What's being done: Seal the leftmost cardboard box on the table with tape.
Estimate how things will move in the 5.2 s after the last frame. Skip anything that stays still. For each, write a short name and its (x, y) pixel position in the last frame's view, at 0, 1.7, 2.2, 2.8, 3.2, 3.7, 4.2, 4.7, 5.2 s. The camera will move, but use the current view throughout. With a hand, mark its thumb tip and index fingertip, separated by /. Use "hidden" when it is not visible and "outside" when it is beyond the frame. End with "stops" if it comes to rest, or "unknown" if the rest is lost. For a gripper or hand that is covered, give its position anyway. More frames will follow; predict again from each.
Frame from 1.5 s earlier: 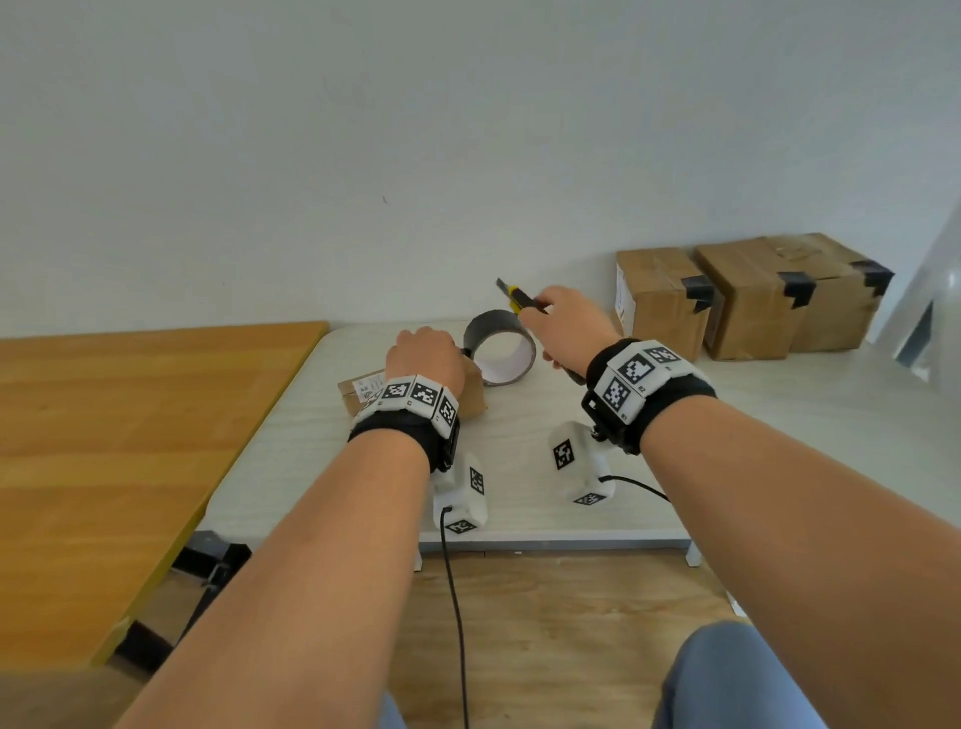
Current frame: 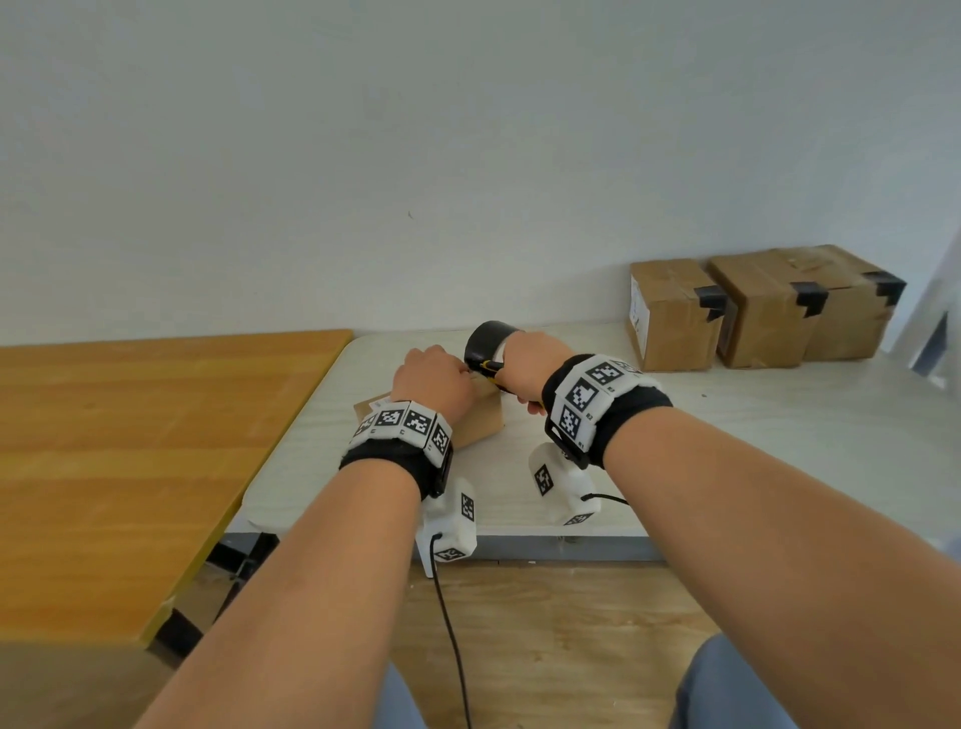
small cardboard box with white label: (431, 412) (426, 410) (419, 409) (415, 410) (408, 407) (411, 399) stops
roll of black tape: (491, 347) (491, 347) (491, 347) (501, 369) (497, 366) (521, 365) (528, 361) stops
yellow and black utility knife: (503, 376) (533, 405) (551, 379) (528, 322) (523, 322) (557, 317) (568, 316) (557, 323) (590, 387)
left hand: (456, 365)/(461, 372) (456, 367)/(462, 370) (449, 364)/(460, 367) (444, 369)/(466, 365) (478, 386)/(469, 389) (454, 393)/(471, 368) (463, 379)/(473, 372) stops
right hand: (516, 363)/(519, 374) (521, 390)/(518, 379) (543, 371)/(548, 384) (513, 372)/(536, 335) (533, 341)/(533, 339) (558, 342)/(566, 333) (570, 343)/(580, 333) (559, 348)/(561, 340) (587, 365)/(595, 382)

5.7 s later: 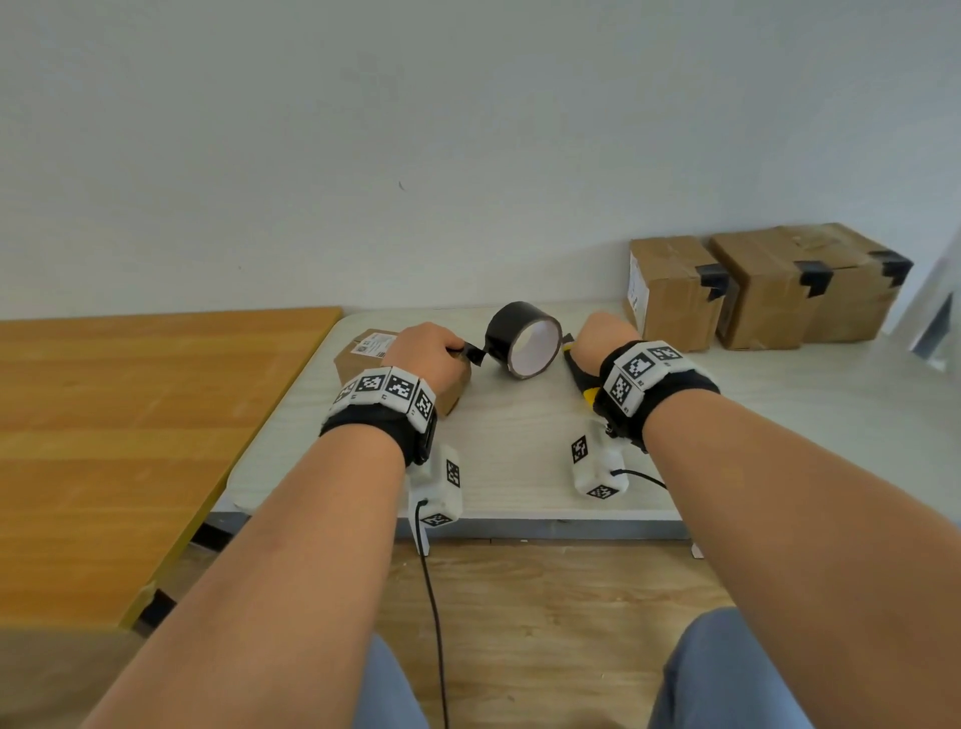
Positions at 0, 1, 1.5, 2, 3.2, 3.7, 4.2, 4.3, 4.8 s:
small cardboard box with white label: (402, 371) (400, 365) (399, 366) (397, 370) (410, 390) stops
roll of black tape: (522, 340) (520, 373) (509, 354) (507, 346) stops
yellow and black utility knife: (583, 376) hidden hidden hidden hidden (584, 375) (532, 311) (518, 338) (511, 354)
left hand: (460, 355)/(471, 345) (463, 348)/(463, 355) (461, 348)/(460, 354) (460, 343)/(452, 368) (459, 343)/(461, 358) (459, 343)/(457, 366) (456, 341)/(456, 353) (457, 341)/(456, 353) (460, 345)/(458, 362)
right hand: (579, 335)/(587, 355) (488, 345)/(512, 348) (505, 326)/(511, 328) (496, 325)/(516, 325) (561, 308)/(561, 304) (568, 388)/(596, 378) (529, 310)/(533, 328) (521, 328)/(524, 345) (521, 368)/(526, 379)

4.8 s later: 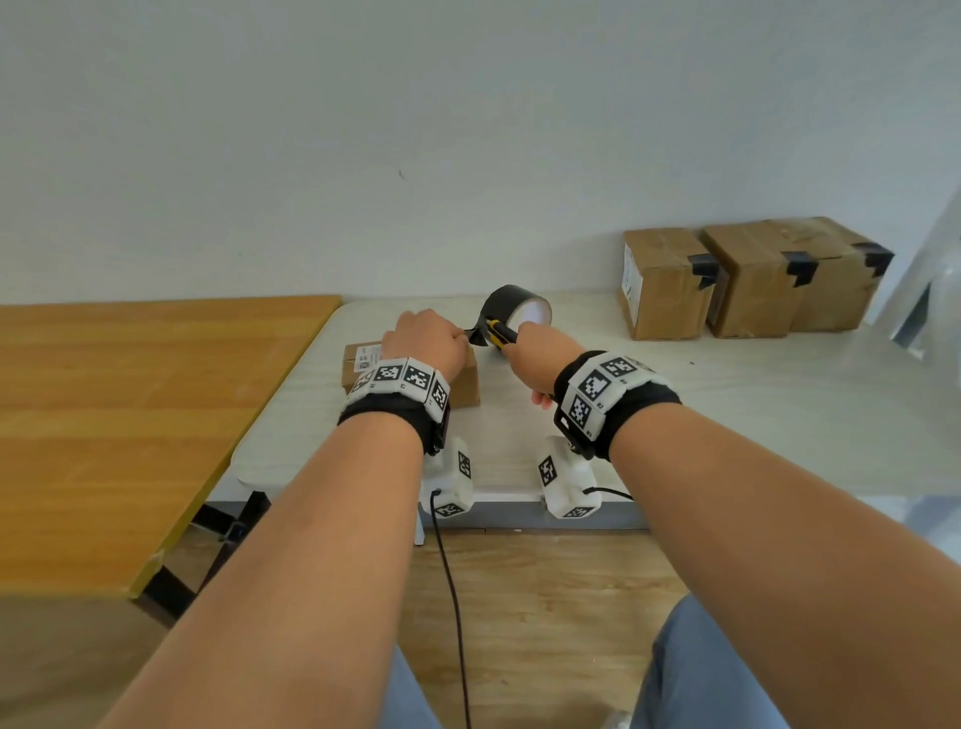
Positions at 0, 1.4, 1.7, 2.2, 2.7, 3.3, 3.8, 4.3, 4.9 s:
small cardboard box with white label: (410, 373) (407, 373) (406, 371) (425, 358) (426, 361) (425, 361) (427, 363) (431, 362) (448, 360)
yellow and black utility knife: (509, 338) (504, 343) (535, 316) (566, 336) (563, 361) hidden hidden hidden hidden
left hand: (459, 329)/(457, 347) (459, 334)/(468, 348) (457, 335)/(463, 347) (464, 341)/(488, 334) (466, 340)/(486, 333) (467, 339)/(482, 330) (469, 340)/(482, 332) (471, 344)/(485, 335) (461, 350)/(491, 342)
right hand: (518, 351)/(523, 362) (523, 352)/(527, 358) (547, 332)/(547, 338) (570, 350)/(577, 363) (559, 359)/(570, 360) (505, 364)/(505, 364) (503, 360)/(496, 369) (506, 363)/(504, 373) (505, 351)/(503, 356)

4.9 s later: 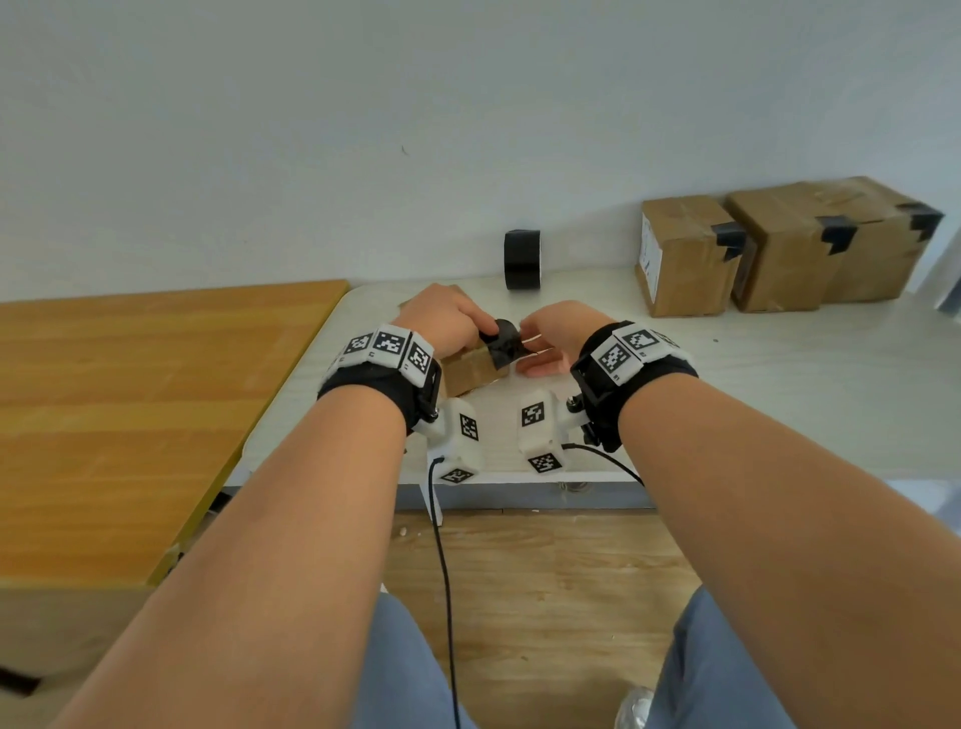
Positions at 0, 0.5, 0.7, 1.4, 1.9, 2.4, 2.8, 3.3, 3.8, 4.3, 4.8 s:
small cardboard box with white label: (458, 344) (456, 342) (455, 342) (454, 341) (449, 327) (447, 327) (444, 326) (448, 328) stops
left hand: (470, 333)/(502, 324) (475, 324)/(503, 320) (484, 326)/(503, 322) (486, 327)/(494, 318) (472, 314)/(484, 310) (459, 313)/(483, 312) (476, 352)/(471, 321) (469, 340)/(469, 327) (473, 316)/(473, 323) stops
right hand: (517, 332)/(515, 337) (515, 339)/(519, 339) (516, 341)/(519, 335) (512, 350)/(503, 339) (506, 348)/(500, 341) (486, 370)/(501, 339) (503, 348)/(503, 348) (513, 353)/(503, 352) (502, 332)/(496, 335) (497, 348)/(495, 346) (486, 346)/(492, 345)

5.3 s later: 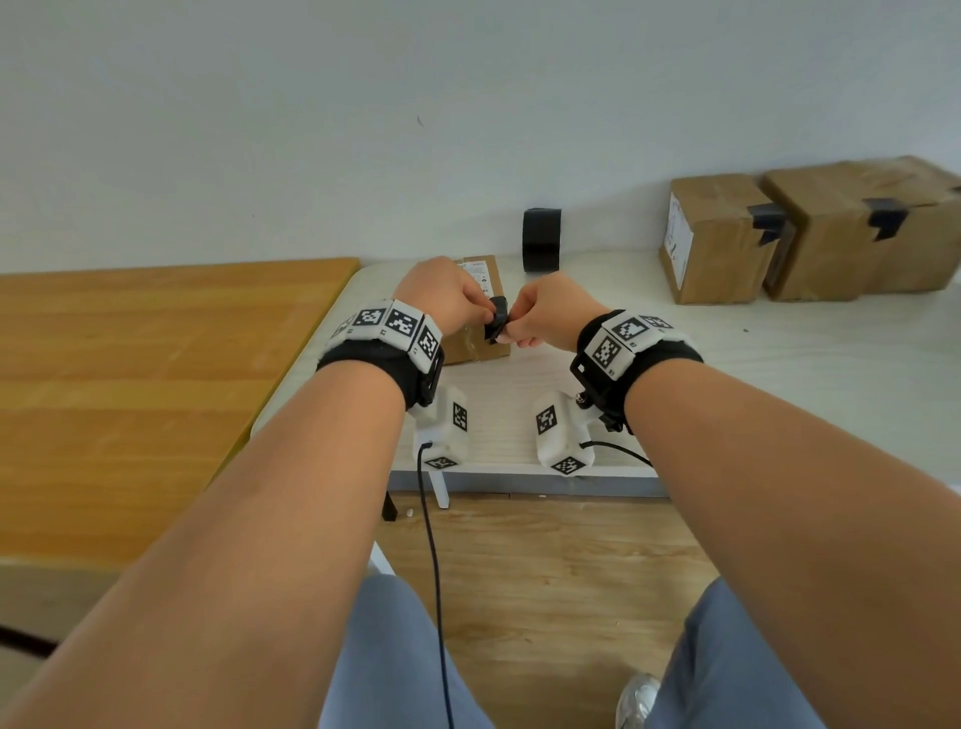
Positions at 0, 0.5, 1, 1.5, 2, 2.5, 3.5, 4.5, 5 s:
small cardboard box with white label: (470, 310) (472, 309) (472, 309) (471, 309) (471, 308) (469, 309) (463, 310) (466, 307) (583, 203)
left hand: (492, 308)/(495, 304) (505, 313)/(493, 320) (505, 318)/(490, 314) (497, 337)/(493, 318) (485, 328)/(493, 309) (477, 313)/(491, 304) (459, 314)/(454, 289) (466, 311)/(445, 320) (564, 211)/(563, 225)
right hand: (497, 337)/(509, 330) (532, 345)/(511, 335) (529, 347)/(509, 335) (522, 345)/(507, 333) (523, 328)/(506, 316) (516, 312)/(506, 311) (486, 291)/(491, 294) (496, 333)/(505, 340) (628, 236)/(623, 248)

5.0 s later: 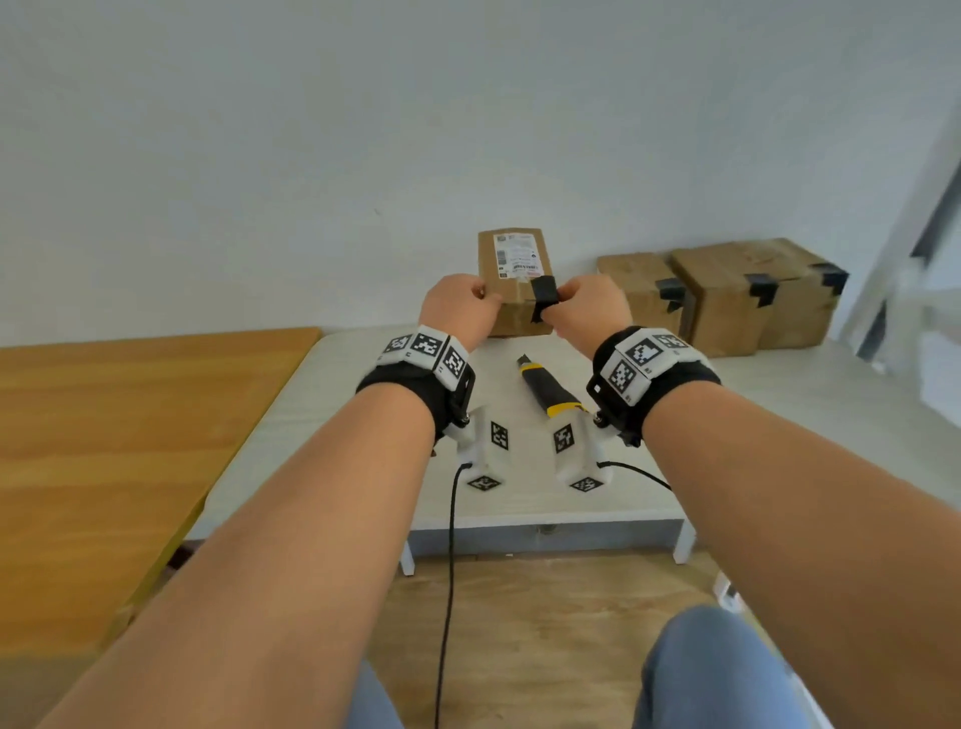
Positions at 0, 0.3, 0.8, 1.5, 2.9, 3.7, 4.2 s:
small cardboard box with white label: (517, 281) (557, 288) (562, 320) (563, 311) stops
yellow and black utility knife: (548, 389) (548, 389) (548, 389) (552, 393) (538, 344) (500, 375) (500, 375)
left hand: (497, 290)/(500, 301) (531, 300)/(537, 310) (538, 340)/(541, 345) (471, 350)/(474, 339) (423, 358)/(432, 344) (412, 343)/(415, 330) (396, 344)/(396, 330)
right hand: (554, 309)/(551, 319) (591, 311)/(586, 321) (596, 340)/(587, 343) (524, 404)/(558, 388) (537, 360)/(555, 344) (497, 322)/(500, 320) (478, 308)/(480, 310)

